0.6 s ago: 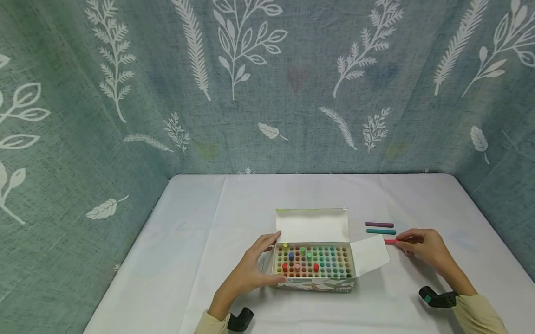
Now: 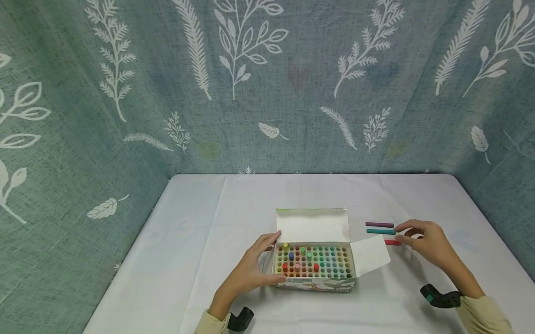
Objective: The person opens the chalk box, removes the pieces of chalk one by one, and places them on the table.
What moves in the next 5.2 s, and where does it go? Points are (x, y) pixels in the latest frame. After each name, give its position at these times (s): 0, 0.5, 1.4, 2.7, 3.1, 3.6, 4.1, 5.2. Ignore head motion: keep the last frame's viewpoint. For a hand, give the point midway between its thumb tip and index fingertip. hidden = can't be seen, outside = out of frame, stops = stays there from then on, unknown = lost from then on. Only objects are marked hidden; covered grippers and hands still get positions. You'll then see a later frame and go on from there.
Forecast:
red chalk stick: (316, 267) (316, 267) (316, 267) (316, 267) (316, 267) (316, 266) (319, 263) (337, 249)
right hand: (382, 233) (374, 226) (334, 249) (301, 270) (301, 272) (300, 271) (304, 264) (334, 249)

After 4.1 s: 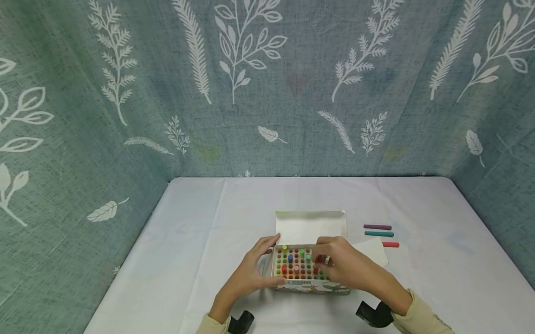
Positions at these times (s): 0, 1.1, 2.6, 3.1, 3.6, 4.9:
red chalk stick: (318, 264) (335, 250) (385, 237) (393, 242) (401, 244) (395, 253)
right hand: (304, 266) (332, 250) (390, 235) (400, 239) (408, 240) (392, 249)

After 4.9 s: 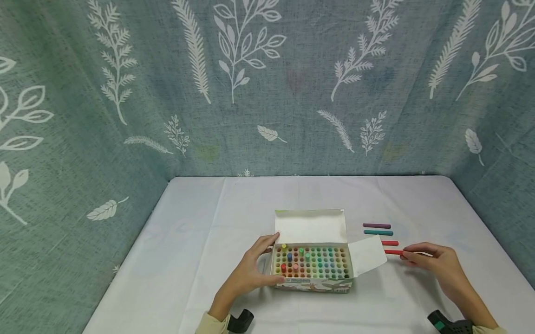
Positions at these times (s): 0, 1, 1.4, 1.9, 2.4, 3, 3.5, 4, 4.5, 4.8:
right hand: (391, 248) (387, 250) (387, 251) (387, 252) (389, 243) (379, 232) (359, 235) (338, 241) (318, 248) (305, 253)

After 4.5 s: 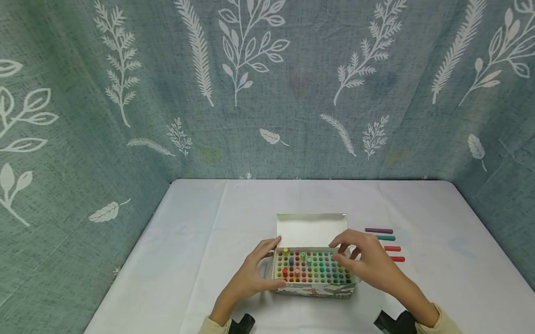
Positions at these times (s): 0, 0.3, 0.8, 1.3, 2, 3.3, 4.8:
mint green chalk stick: (309, 261) (309, 261) (310, 260) (311, 258) (326, 245) (392, 235) (399, 267)
right hand: (320, 252) (306, 257) (296, 263) (296, 257) (320, 241) (396, 232) (396, 262)

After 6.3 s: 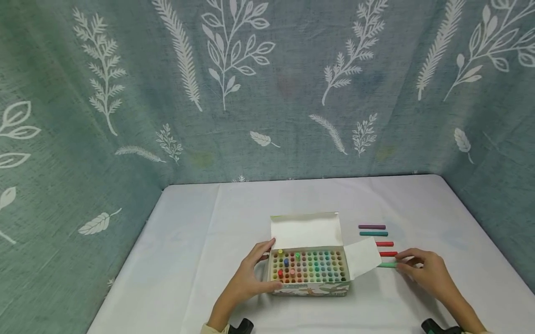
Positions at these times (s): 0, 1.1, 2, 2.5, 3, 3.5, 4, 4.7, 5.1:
lime green chalk stick: (298, 257) (298, 257) (298, 257) (298, 257) (298, 257) (301, 251) (319, 239) (356, 219) (369, 215)
right hand: (386, 262) (351, 236) (291, 257) (283, 260) (283, 257) (288, 248) (315, 235) (358, 216) (372, 213)

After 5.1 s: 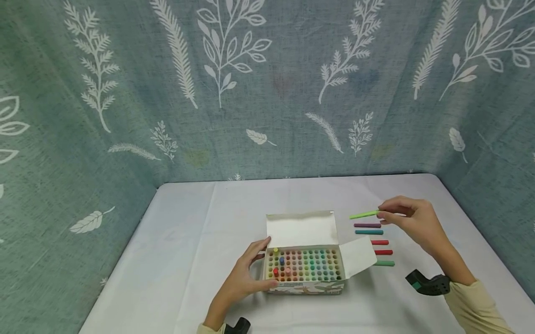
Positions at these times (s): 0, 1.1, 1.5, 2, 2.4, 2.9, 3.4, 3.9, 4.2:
lime green chalk stick: (364, 214) (392, 218) (396, 221) (399, 223) (398, 226) stops
right hand: (367, 212) (396, 213) (400, 216) (403, 219) (401, 222) (400, 224) (400, 219) (387, 214) (379, 213)

